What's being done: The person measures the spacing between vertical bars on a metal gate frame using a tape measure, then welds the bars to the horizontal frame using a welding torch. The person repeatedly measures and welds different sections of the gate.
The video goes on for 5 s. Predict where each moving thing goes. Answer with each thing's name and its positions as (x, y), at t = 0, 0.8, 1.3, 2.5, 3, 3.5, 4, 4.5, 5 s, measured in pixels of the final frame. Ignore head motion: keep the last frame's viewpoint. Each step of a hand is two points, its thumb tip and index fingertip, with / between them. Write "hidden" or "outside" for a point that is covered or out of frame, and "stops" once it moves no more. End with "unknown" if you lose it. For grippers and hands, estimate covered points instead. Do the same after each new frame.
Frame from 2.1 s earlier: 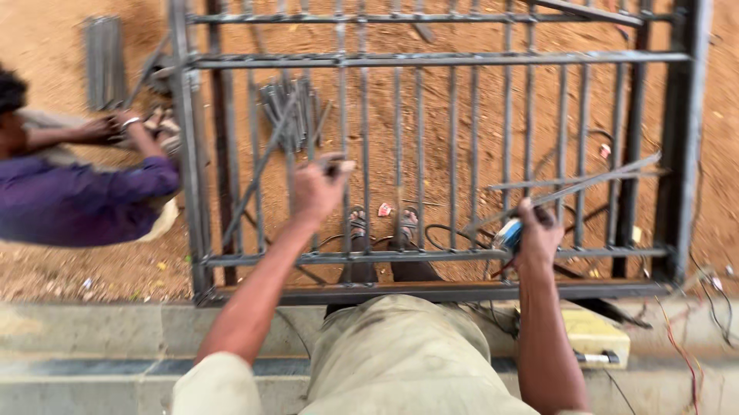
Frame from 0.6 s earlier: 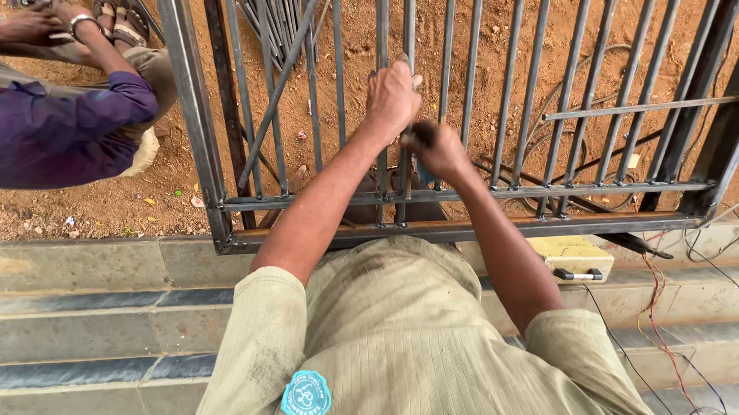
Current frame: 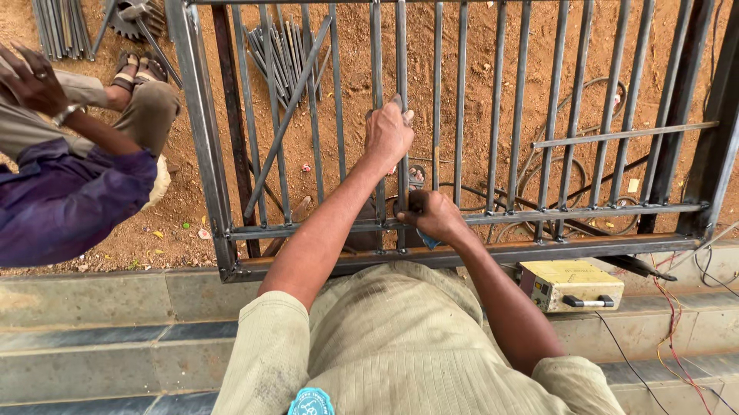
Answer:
blue tape measure: (425, 235) (424, 235) (425, 232) (421, 242) (421, 240) (422, 240) (421, 236) (468, 163) (441, 116)
thin square steel bar: (402, 124) (400, 127) (399, 124) (399, 132) stops
left hand: (400, 118)/(399, 108) (405, 114)/(397, 103) (403, 118)/(388, 85) (404, 120)/(394, 101) (403, 121)/(394, 105) (404, 122)/(396, 106) (406, 119)/(399, 120) stops
right hand: (400, 216)/(408, 211) (400, 215)/(409, 211) (396, 210)/(404, 207) (390, 226)/(406, 214) (392, 222)/(407, 211) (393, 220)/(406, 211) (394, 218)/(407, 210) (463, 158)/(470, 141) (432, 120)/(429, 102)

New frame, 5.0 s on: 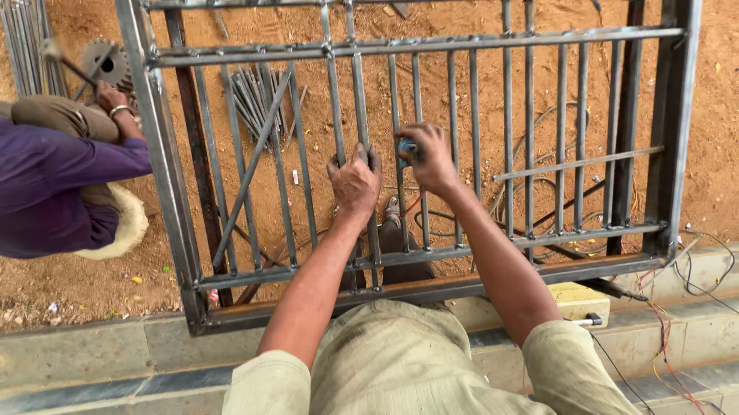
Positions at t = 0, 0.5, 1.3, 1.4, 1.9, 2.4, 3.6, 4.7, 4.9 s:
small flat metal plate: hidden hidden outside outside (368, 76) (343, 60) (419, 234) (384, 264) (384, 269)
thin square steel bar: (366, 168) (366, 171) (360, 167) (353, 161) (351, 176) (350, 176) (350, 157) (354, 165) (357, 164)
left hand: (373, 151)/(364, 151) (373, 149)/(367, 154) (366, 154)/(361, 155) (359, 147)/(351, 148) (355, 157)/(351, 169) (357, 159)/(346, 162) (357, 141)/(351, 144) stops
right hand: (399, 154)/(395, 137) (466, 98)/(469, 78) outside outside (386, 80)/(388, 87) (356, 76)/(357, 66) (413, 229)/(407, 225) (403, 273)/(390, 261) (401, 272)/(387, 264)

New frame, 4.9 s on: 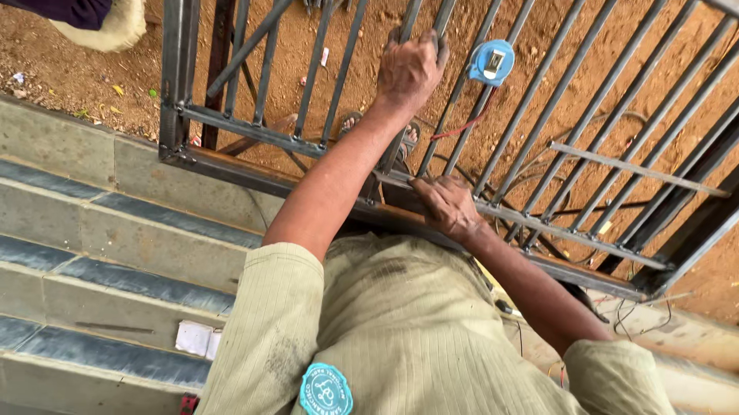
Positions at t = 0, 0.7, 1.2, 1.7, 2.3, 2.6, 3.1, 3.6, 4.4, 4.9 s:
small flat metal plate: (406, 184) (397, 176) (397, 177) (397, 178) (397, 181) (396, 177) (502, 129) (588, 71) (570, 49) (587, 2)
thin square steel bar: (427, 65) (425, 59) (424, 60) (425, 60) (427, 57) (424, 56) (418, 78) (417, 76) (426, 76) (428, 73)
left hand: (445, 41)/(430, 40) (446, 41)/(430, 36) (443, 42)/(428, 36) (442, 44)/(429, 34) (441, 40)/(428, 29) (443, 43)/(425, 27) (444, 47)/(425, 57) (438, 51)/(421, 63) (444, 55)/(428, 63) (445, 52)/(430, 51)
right hand: (419, 196)/(414, 181) (413, 193)/(405, 170) (414, 194)/(406, 170) (412, 188)/(409, 172) (418, 184)/(410, 170) (424, 175)/(410, 168) (513, 143)/(518, 141) (604, 81)/(605, 71) (595, 47)/(597, 45) (601, 21)/(601, 24)

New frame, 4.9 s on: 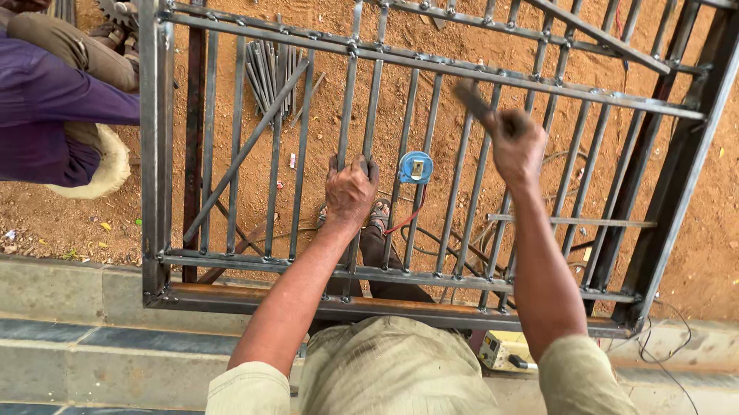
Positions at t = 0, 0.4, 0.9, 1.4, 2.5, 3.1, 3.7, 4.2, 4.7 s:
small flat metal plate: (477, 106) (393, 61) (391, 55) (383, 49) (404, 105) (385, 101) (388, 100) (394, 103) (395, 100)
right hand: (492, 119)/(494, 119) (397, 83)/(404, 85) (392, 84)/(396, 83) (389, 74)/(394, 80) (420, 105)/(417, 109) (401, 97)/(398, 101) (404, 102)/(399, 106) stops

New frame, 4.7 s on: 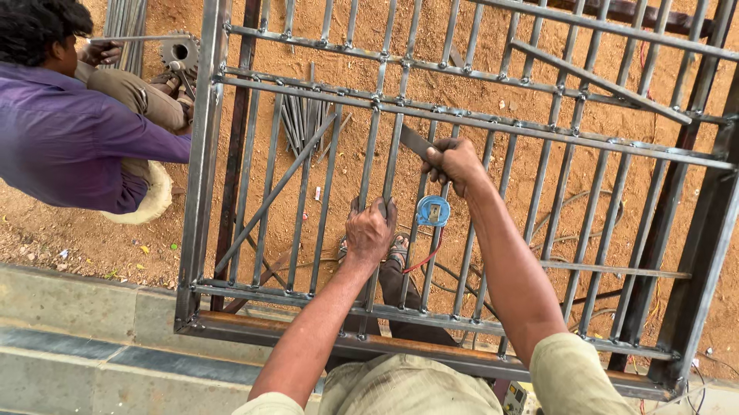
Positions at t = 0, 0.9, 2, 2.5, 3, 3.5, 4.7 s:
blue tape measure: (433, 212) (433, 212) (443, 219) (463, 262) (496, 337) (517, 169) (429, 210)
small flat metal plate: (419, 144) (442, 147) stops
right hand: (429, 151)/(425, 151) (438, 148)/(447, 126) (419, 235)/(448, 200) outside (494, 364)/(470, 353) (504, 174)/(508, 161) (420, 215)/(422, 196)

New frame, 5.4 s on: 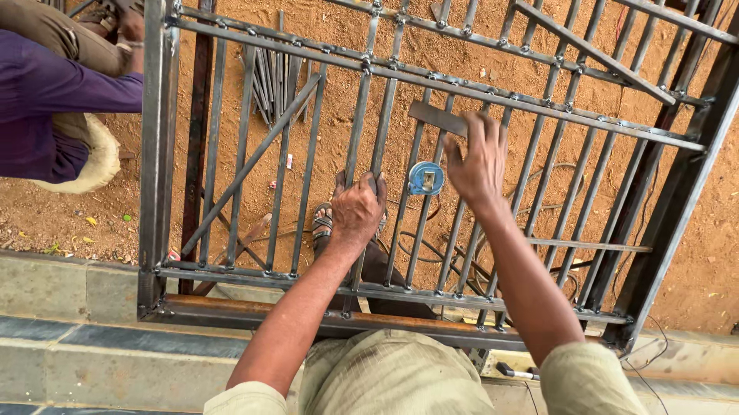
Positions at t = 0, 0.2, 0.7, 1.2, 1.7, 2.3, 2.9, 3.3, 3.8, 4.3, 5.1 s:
blue tape measure: (426, 179) (426, 179) (426, 179) (426, 179) (426, 179) (426, 179) (426, 179) (427, 186) (453, 218) (495, 272) (508, 129)
small flat metal plate: (439, 119) (441, 119) (401, 97) (398, 96) (393, 95) (401, 93) (434, 132) stops
right hand: (447, 140)/(465, 118) (441, 134)/(460, 124) (410, 91)/(434, 98) (398, 90)/(424, 97) (390, 95)/(424, 101) (420, 90)/(438, 99) (442, 148)/(460, 124) (406, 205)/(427, 164) (574, 414)/(530, 369) (492, 292)/(468, 275) (492, 134)/(494, 123)

